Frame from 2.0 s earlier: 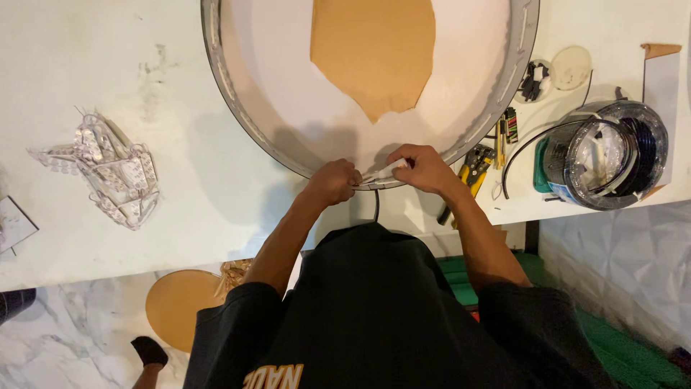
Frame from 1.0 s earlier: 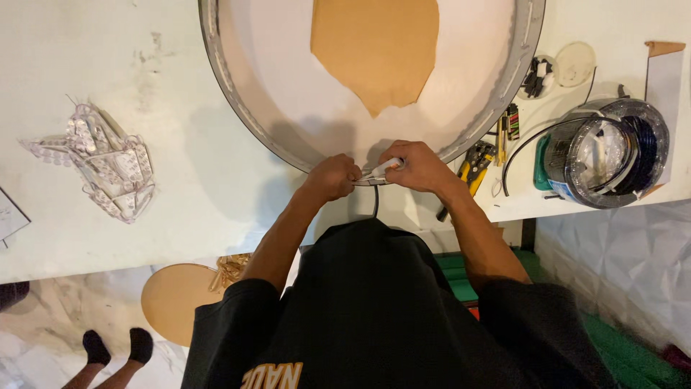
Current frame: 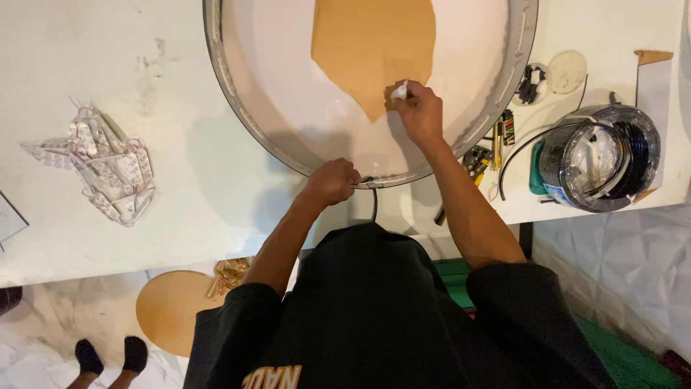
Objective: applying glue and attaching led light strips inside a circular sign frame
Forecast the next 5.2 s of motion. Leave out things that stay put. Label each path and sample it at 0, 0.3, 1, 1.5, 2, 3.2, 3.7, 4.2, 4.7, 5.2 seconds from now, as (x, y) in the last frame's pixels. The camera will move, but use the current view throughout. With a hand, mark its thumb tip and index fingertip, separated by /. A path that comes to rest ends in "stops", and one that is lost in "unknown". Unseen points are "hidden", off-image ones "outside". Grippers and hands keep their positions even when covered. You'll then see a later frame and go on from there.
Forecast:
small white glue bottle: (399, 93) (389, 92) stops
right hand: (392, 101)/(395, 86) (383, 101)/(388, 76) (381, 97)/(386, 74) (381, 99)/(387, 74) (382, 101)/(386, 74) (371, 192)/(367, 181) (369, 188)/(371, 185) stops

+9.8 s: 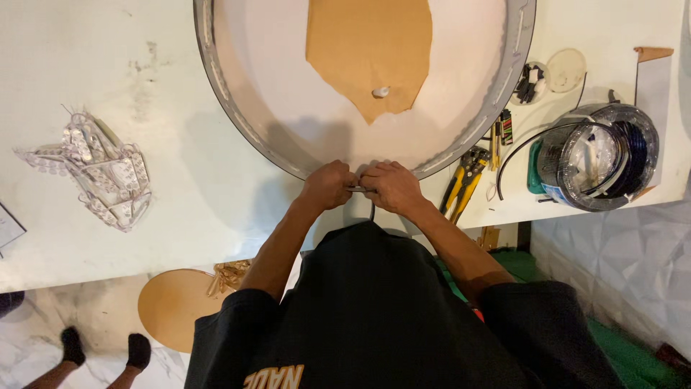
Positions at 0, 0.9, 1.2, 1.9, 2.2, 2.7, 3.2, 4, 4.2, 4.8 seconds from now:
left hand: (352, 190)/(348, 183) (350, 192)/(346, 187) (350, 191)/(348, 187) (348, 192)/(350, 183) (347, 193)/(355, 178) (344, 205)/(353, 181) (332, 202)/(334, 180) (362, 170)/(364, 153) (367, 168)/(368, 152) (440, 143)/(443, 136)
right hand: (366, 192)/(367, 188) (366, 195)/(366, 184) (366, 197)/(365, 181) (367, 193)/(367, 179) (367, 194)/(366, 174) (551, 106)/(546, 96) (545, 84)/(545, 75) (545, 87)/(544, 78) (545, 87)/(543, 77) (569, 80)/(565, 76)

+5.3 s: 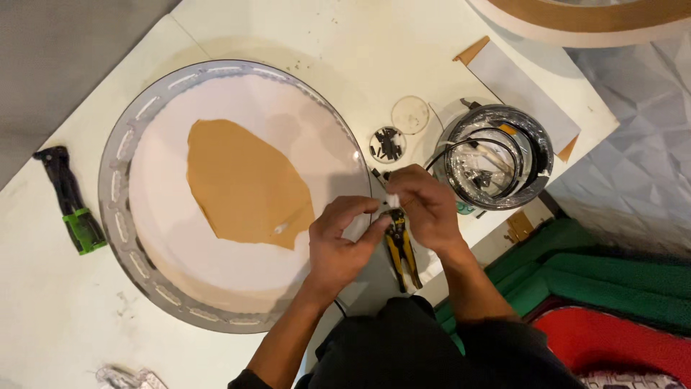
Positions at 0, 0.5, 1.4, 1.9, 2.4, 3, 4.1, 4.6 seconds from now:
small white plastic clip: (392, 202) (367, 238) (246, 378) outside outside outside outside outside
left hand: (388, 215)/(377, 202) (366, 242)/(360, 239) (258, 375)/(247, 377) outside outside outside outside outside
right hand: (400, 186)/(387, 191) (384, 226)/(362, 229) outside outside outside outside outside outside

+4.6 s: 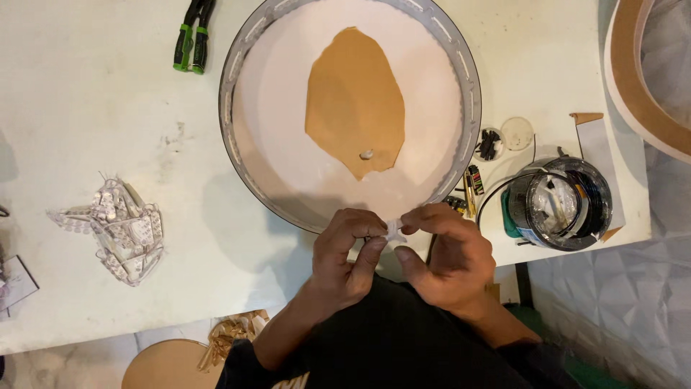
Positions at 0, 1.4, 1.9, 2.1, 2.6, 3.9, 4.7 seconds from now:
small white plastic clip: (393, 230) (387, 217) (387, 217) (386, 217) (385, 216) hidden hidden
left hand: (380, 233)/(386, 233) (379, 223)/(376, 215) (378, 222)/(375, 214) (379, 223)/(376, 217) (378, 222)/(375, 214) (368, 224)/(361, 199) (364, 209)/(359, 196)
right hand: (396, 246)/(419, 223) (402, 222)/(422, 203) (400, 216)/(423, 196) (404, 226)/(427, 195) (400, 215)/(423, 189) (503, 141)/(520, 133) (405, 178)/(409, 169)

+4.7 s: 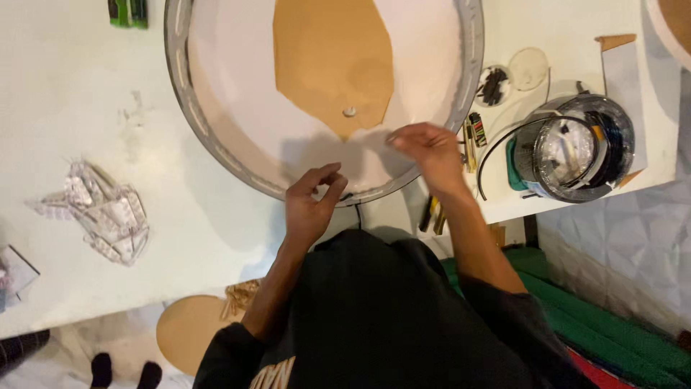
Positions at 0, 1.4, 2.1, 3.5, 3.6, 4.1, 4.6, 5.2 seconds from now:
small white plastic clip: hidden (321, 207) (315, 228) hidden hidden hidden hidden hidden
left hand: (344, 179)/(338, 165) (319, 212)/(315, 197) (312, 230)/(310, 222) (338, 213)/(333, 175) (340, 210)/(335, 172) stops
right hand: (389, 140)/(393, 129) (328, 207)/(330, 183) (319, 231)/(320, 206) (348, 193)/(344, 183) (348, 191)/(341, 183) (352, 190)/(341, 185) stops

